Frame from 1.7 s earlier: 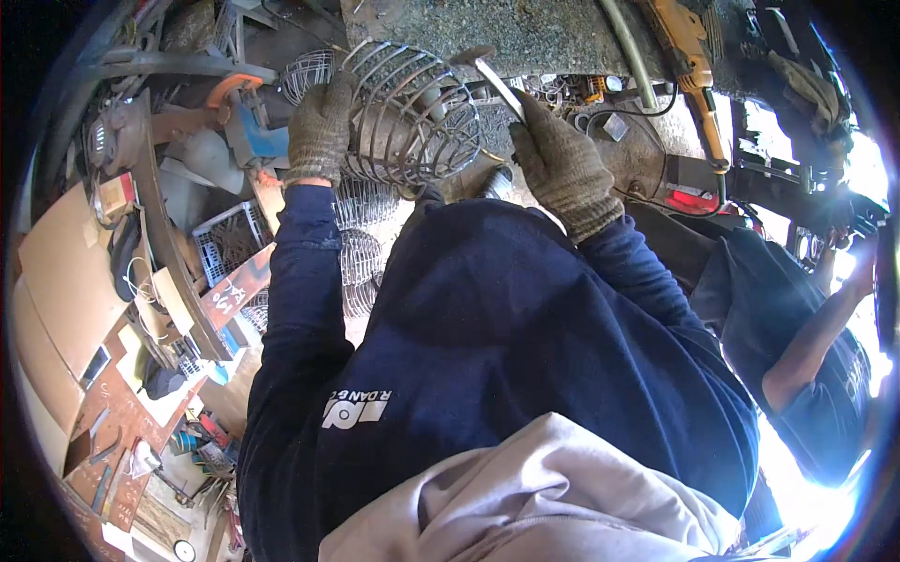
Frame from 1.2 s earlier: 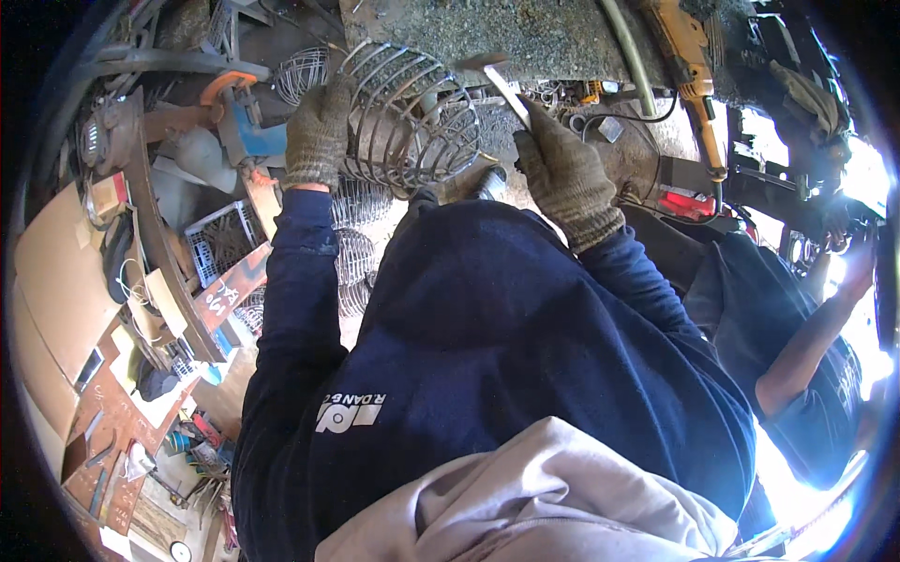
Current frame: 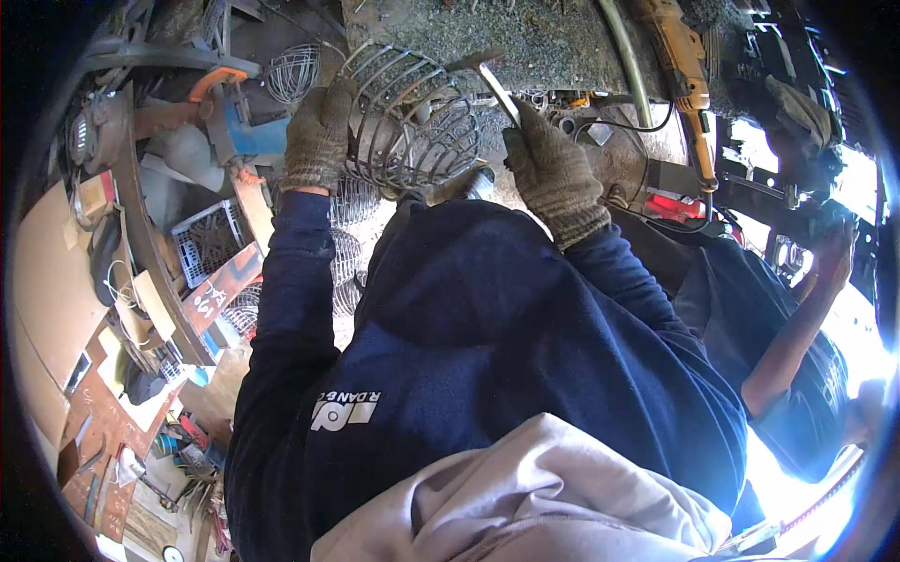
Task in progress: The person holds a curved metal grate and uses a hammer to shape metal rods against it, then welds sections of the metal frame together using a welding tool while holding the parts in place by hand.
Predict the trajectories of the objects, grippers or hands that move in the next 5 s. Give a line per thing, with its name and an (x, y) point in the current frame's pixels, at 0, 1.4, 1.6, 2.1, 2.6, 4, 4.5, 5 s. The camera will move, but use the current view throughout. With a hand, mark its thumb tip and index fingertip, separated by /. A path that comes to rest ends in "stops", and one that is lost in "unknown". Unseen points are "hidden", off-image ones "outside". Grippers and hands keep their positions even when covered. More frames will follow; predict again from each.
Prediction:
curved metal wire cage grate: (405, 117) (417, 113) (417, 111) (412, 111) (414, 128) (401, 124) (334, 104) (358, 107)
metal chipping hammer: (498, 90) (468, 53) (454, 38) (471, 28) (489, 40) (531, 19) (569, 68) (554, 72)
left hand: (348, 86)/(341, 92) (359, 92)/(354, 88) (368, 101)/(353, 90) (359, 104)/(358, 84) (366, 84)/(360, 86) (342, 106)/(336, 89) (212, 112)/(251, 80) (281, 119)/(282, 94)
right hand: (511, 132)/(519, 99) (489, 90)/(491, 52) (471, 83)/(471, 44) (487, 76)/(493, 48) (510, 89)/(513, 66) (526, 71)/(536, 49) (558, 110)/(560, 95) (543, 110)/(548, 98)

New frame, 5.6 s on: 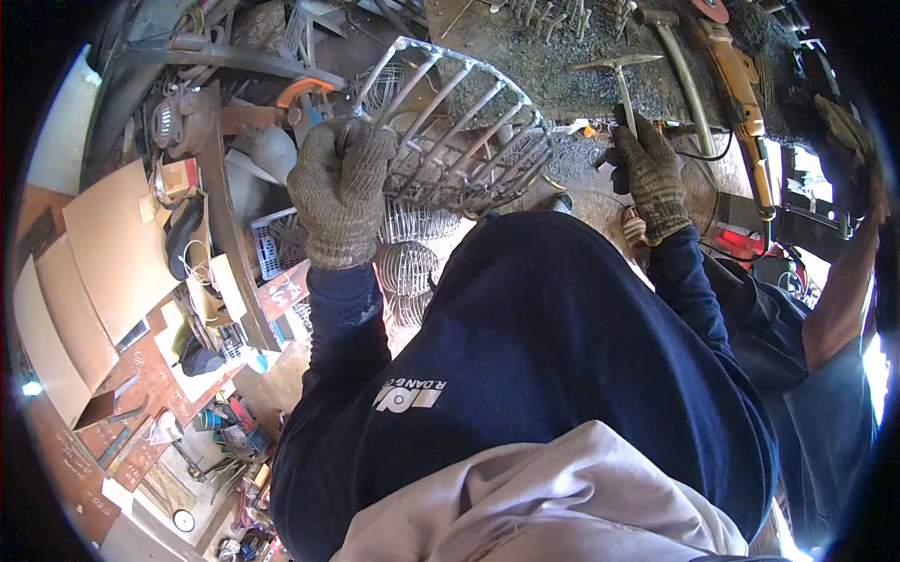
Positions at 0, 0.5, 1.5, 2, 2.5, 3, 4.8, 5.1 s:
curved metal wire cage grate: (450, 129) (452, 130) (454, 154) (431, 129) (446, 132) (451, 134) (441, 130) (454, 133)
metal chipping hammer: (624, 98) (626, 98) (623, 99) (619, 98) (622, 99) (612, 99) (594, 111) (591, 112)
left hand: (389, 133)/(359, 134) (398, 142)/(361, 131) (384, 170)/(351, 152) (359, 140)/(361, 113) (357, 130)/(395, 116) (365, 135)/(394, 125) (367, 139)/(410, 120) (374, 149)/(423, 133)
right hand: (619, 130)/(616, 117) (617, 131)/(615, 118) (614, 132)/(619, 116) (611, 132)/(618, 116) (619, 132)/(619, 116) (602, 139)/(612, 115) (592, 155)/(602, 127) (591, 154)/(598, 130)

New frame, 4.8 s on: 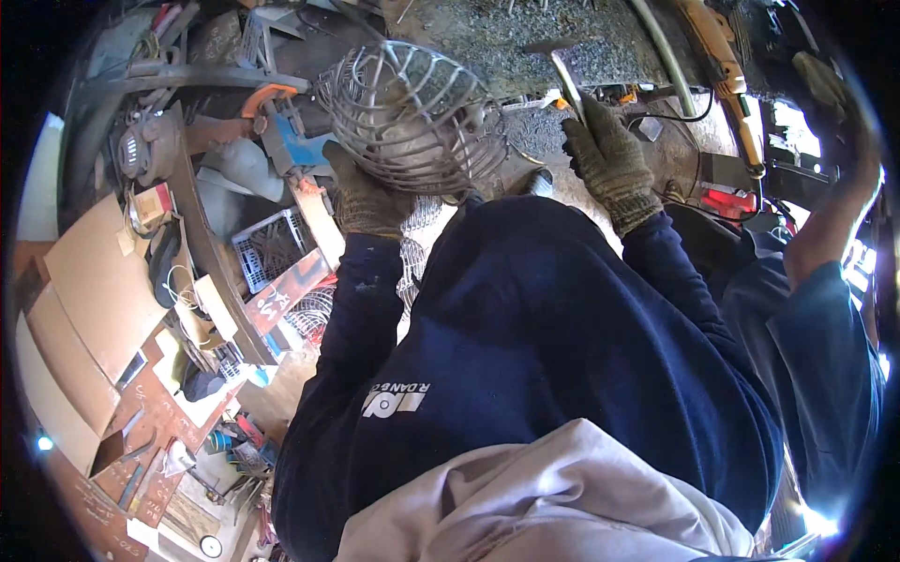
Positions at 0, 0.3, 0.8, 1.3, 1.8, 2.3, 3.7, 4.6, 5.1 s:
curved metal wire cage grate: (408, 118) (423, 119) (434, 123) (432, 122) (435, 124) (442, 120) (422, 100) stops
metal chipping hammer: (567, 80) (564, 82) (548, 87) (535, 97) (526, 72) (495, 62) (531, 92) (526, 90) (526, 85)
left hand: (332, 137)/(375, 112) (341, 146)/(390, 123) (357, 145)/(403, 138) (360, 146)/(403, 137) (360, 154)/(401, 140) (364, 151)/(406, 132) (350, 136)/(385, 132) (362, 138)/(390, 127) (352, 141)/(390, 128)
right hand: (569, 126)/(577, 96) (568, 125)/(573, 100) (554, 134)/(552, 105) (551, 133)/(551, 101) (536, 115)/(538, 84) (522, 99)/(525, 60) (554, 128)/(557, 94) (549, 132)/(548, 96) (546, 128)/(546, 92)

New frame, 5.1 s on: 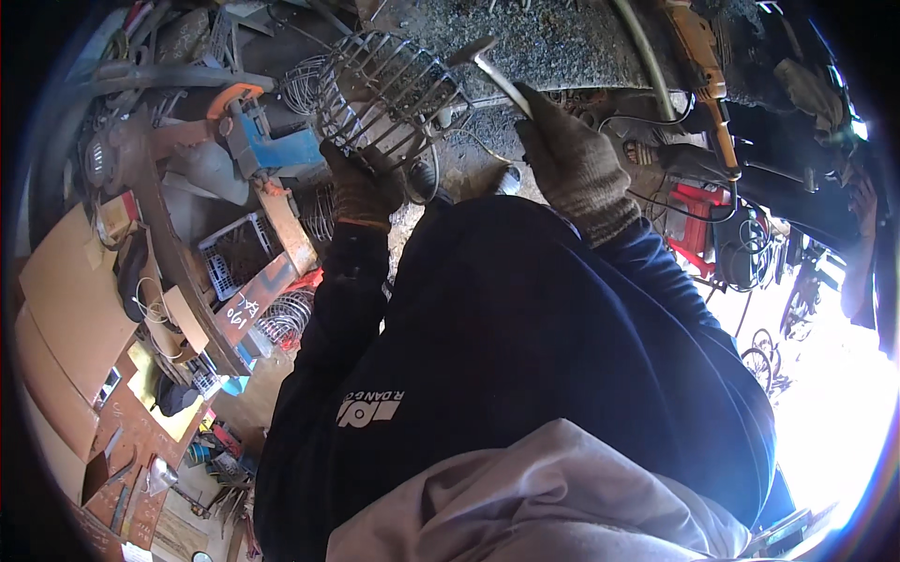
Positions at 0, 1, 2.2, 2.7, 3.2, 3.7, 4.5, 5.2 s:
metal chipping hammer: (502, 83) (517, 77) (527, 120) (527, 82) (482, 72) (485, 69) (477, 57) (480, 52)
right hand: (522, 127)/(522, 89) (534, 124)/(535, 85) (550, 154)/(545, 112) (542, 128)/(539, 84) (516, 109)/(511, 72) (519, 109)/(515, 71) (504, 101)/(504, 61) (504, 95)/(503, 57)

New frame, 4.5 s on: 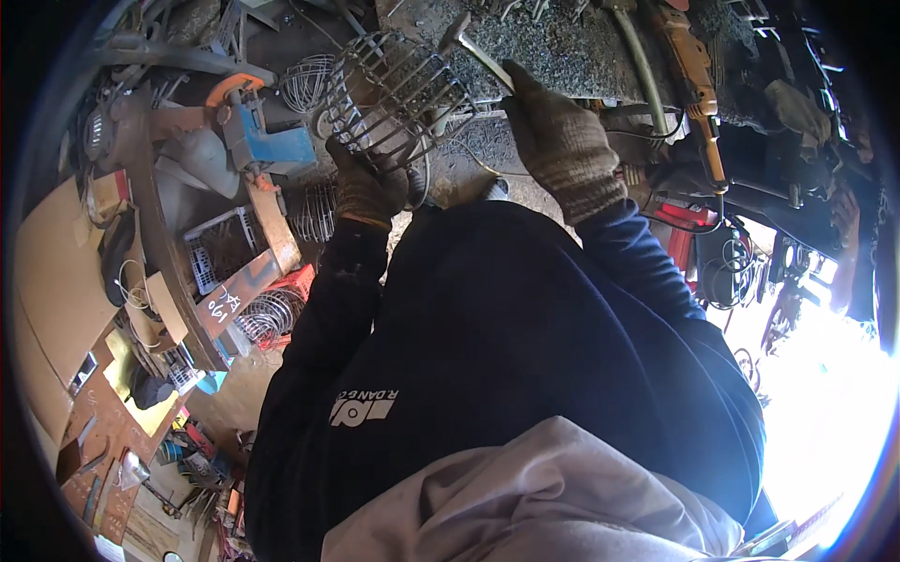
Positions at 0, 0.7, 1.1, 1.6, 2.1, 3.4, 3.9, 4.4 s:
curved metal wire cage grate: (398, 98) (399, 99) (401, 98) (400, 97) (391, 103) (271, 150) (246, 187) (240, 164)
metal chipping hammer: (487, 62) (490, 57) (473, 47) (450, 40) (493, 41) hidden hidden hidden
left hand: (330, 136)/(367, 125) (327, 141)/(365, 129) (328, 137)/(369, 116) (333, 133)/(373, 116) (337, 139)/(372, 129) (236, 181)/(237, 189) (244, 206)/(239, 199) (242, 193)/(236, 174)
right hand: (508, 106)/(511, 67) (509, 100)/(511, 64) (496, 88)/(499, 54) (479, 77)/(482, 45) (509, 78)/(511, 56) outside unknown

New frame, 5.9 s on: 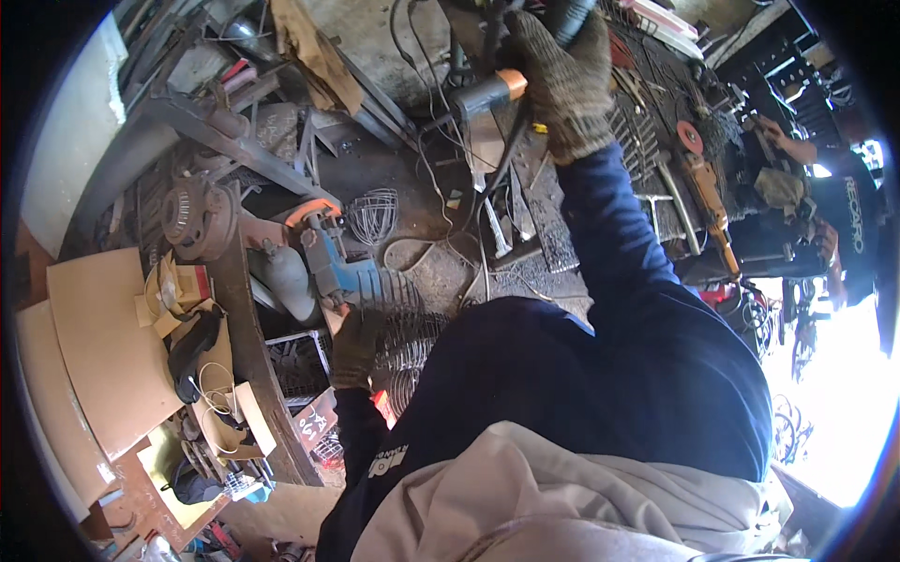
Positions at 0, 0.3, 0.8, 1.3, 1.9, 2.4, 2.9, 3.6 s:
curved metal wire cage grate: (382, 309) (374, 276) (440, 215) (578, 259) (532, 242) (542, 257) stops
welding electrode holder with cable: (541, 25) (630, 150) (731, 281) (702, 324) (663, 315) (640, 314) (623, 285) (627, 282)
left hand: (376, 331)/(376, 317) (366, 299)/(370, 285) (386, 225)/(375, 210) (572, 246)/(550, 229) (538, 206)/(517, 188) (517, 216)/(508, 211) (521, 224)/(514, 213) (516, 228)/(530, 216)
right hand: (528, 12)/outside (615, 193)/(608, 165) (691, 305)/(697, 275) (667, 333)/(666, 306) (629, 328)/(641, 305) (616, 326)/(624, 307) (622, 299)/(627, 282) (629, 300)/(640, 287)

